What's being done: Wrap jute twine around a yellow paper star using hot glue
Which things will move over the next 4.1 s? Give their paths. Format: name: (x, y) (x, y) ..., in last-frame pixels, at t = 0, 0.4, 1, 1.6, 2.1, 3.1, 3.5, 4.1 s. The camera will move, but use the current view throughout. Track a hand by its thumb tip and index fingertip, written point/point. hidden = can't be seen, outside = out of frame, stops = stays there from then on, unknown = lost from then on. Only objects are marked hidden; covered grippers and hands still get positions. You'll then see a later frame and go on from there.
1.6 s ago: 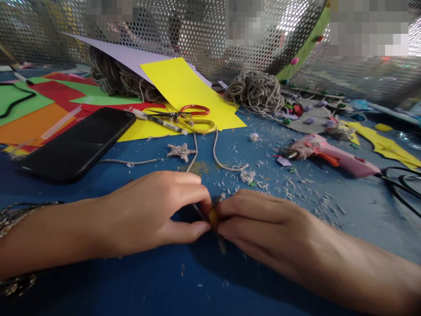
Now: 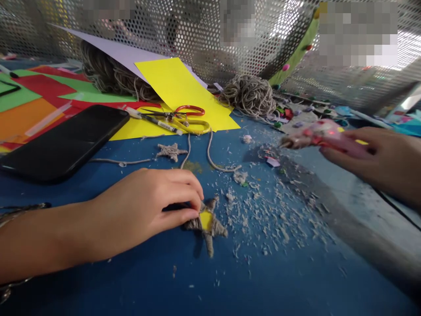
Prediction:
pink hot glue gun: (326, 139) (256, 176) (254, 175) (251, 173) (253, 170) (293, 160) stops
left hand: (198, 209)/(194, 221) (191, 208)/(193, 217) (193, 211)/(193, 218) (191, 211)/(193, 218) (192, 210)/(192, 218) (198, 210)/(199, 214) (201, 209)/(198, 210) (199, 208)/(197, 211)
right hand: (309, 153)/(335, 153) (260, 190)/(273, 185) (261, 186)/(270, 182) (259, 187)/(269, 183) (259, 183)/(285, 192) (225, 252)/(207, 239) (230, 251)/(206, 242) (225, 246)/(203, 236)

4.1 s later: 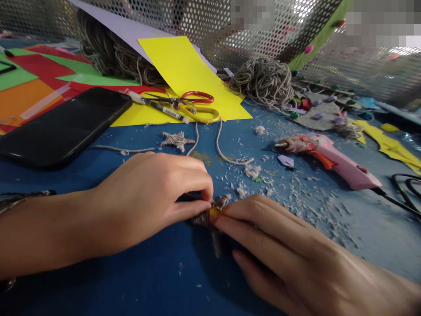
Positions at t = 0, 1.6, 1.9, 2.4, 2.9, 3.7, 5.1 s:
twine-wrapped yellow paper star: (213, 215) (213, 215) (213, 214) (214, 216) (217, 218) (217, 219) (218, 186)
left hand: (209, 203)/(206, 206) (199, 187)/(179, 194) (187, 202)/(187, 210) (197, 190)/(193, 196) (198, 240)/(206, 225) (172, 223)/(208, 216) (210, 179)/(196, 188)
right hand: (241, 249)/(212, 234) (244, 246)/(223, 245) (239, 259)/(219, 245) (241, 250)/(220, 243) (245, 250)/(220, 241) (255, 237)/(220, 225) (225, 174)/(225, 183)

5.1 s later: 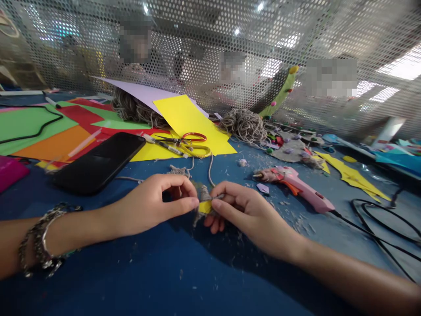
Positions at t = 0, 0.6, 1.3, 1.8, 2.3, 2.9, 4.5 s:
twine-wrapped yellow paper star: (205, 206) (202, 202) (212, 194) (223, 192) (211, 190) (200, 169) (194, 96)
left hand: (200, 201)/(192, 208) (197, 199)/(187, 205) (198, 203)/(193, 216) (195, 187)/(199, 191) (212, 190)/(210, 192) (207, 174)/(209, 171) (193, 102)/(184, 127)
right hand: (209, 198)/(211, 205) (208, 204)/(209, 205) (214, 186)/(223, 195) (233, 198)/(226, 193) (225, 182)/(212, 179) (208, 179)/(209, 190) (198, 128)/(199, 125)

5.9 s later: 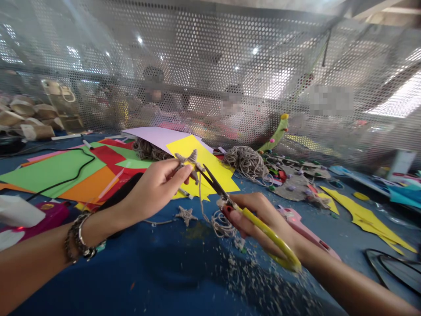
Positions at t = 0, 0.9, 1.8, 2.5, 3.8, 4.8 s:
twine-wrapped yellow paper star: (191, 164) (194, 173) (193, 183) (197, 188) (195, 188) (187, 266)
scissors with red and yellow handles: (227, 201) (224, 203) (219, 206) (223, 208) (224, 206) (232, 189)
left hand: (191, 167)/(186, 184) (196, 178)/(186, 202) (187, 169)/(199, 210) (195, 191)/(201, 213) (194, 187)/(190, 211) (205, 236)/(194, 239)
right hand: (225, 211)/(238, 227) (218, 210)/(229, 228) (215, 222)/(221, 209) (222, 221)/(230, 215) (217, 219)/(239, 223) (237, 204)/(237, 216)

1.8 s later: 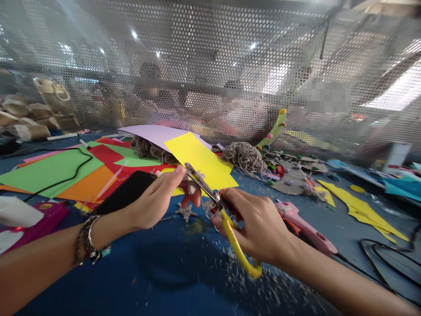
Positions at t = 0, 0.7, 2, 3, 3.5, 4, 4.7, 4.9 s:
twine-wrapped yellow paper star: (191, 179) (196, 184) (193, 184) (187, 259) stops
scissors with red and yellow handles: (218, 201) (221, 203) (223, 201) (229, 183) (212, 195) (230, 169) (202, 194) (204, 194)
left hand: (185, 164)/(198, 205) (193, 186)/(199, 208) (192, 182)/(188, 206) (205, 231)/(194, 234) (212, 201)/(202, 216) (180, 155)/(179, 188) (212, 205)/(210, 213) (210, 206)/(198, 219)
right hand: (214, 216)/(220, 204) (221, 216)/(229, 209) (216, 213)/(238, 217) (235, 198)/(236, 210) (209, 222)/(217, 197) (226, 185)/(235, 171) (211, 217)/(215, 196) (211, 216)/(220, 197)

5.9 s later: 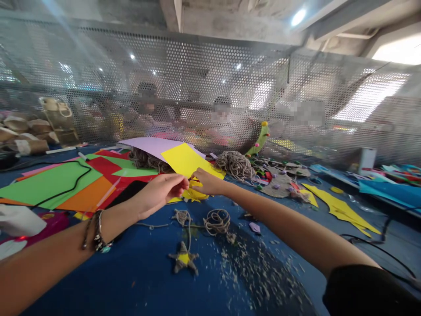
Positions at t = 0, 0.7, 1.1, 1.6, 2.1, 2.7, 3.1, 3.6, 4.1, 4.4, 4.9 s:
twine-wrapped yellow paper star: (184, 259) (184, 259) (184, 259) (184, 259) (184, 259) (183, 262) (182, 275) (182, 273) (187, 268) stops
pink hot glue gun: (275, 215) (275, 215) (275, 215) (275, 215) (275, 215) (275, 215) (275, 215) (275, 215) (276, 215) (274, 208) (271, 196)
left hand: (186, 177)/(188, 187) (186, 193)/(191, 186) (188, 183)/(197, 182) (189, 178)/(184, 190) (179, 217)/(183, 215) (176, 277)/(191, 246) (170, 284)/(192, 253) (174, 293)/(189, 259) (174, 270)/(194, 261) (174, 267)/(191, 255) (175, 258)/(188, 257)
right hand: (191, 183)/(189, 177) (180, 197)/(181, 193) (230, 168)/(229, 170) unknown

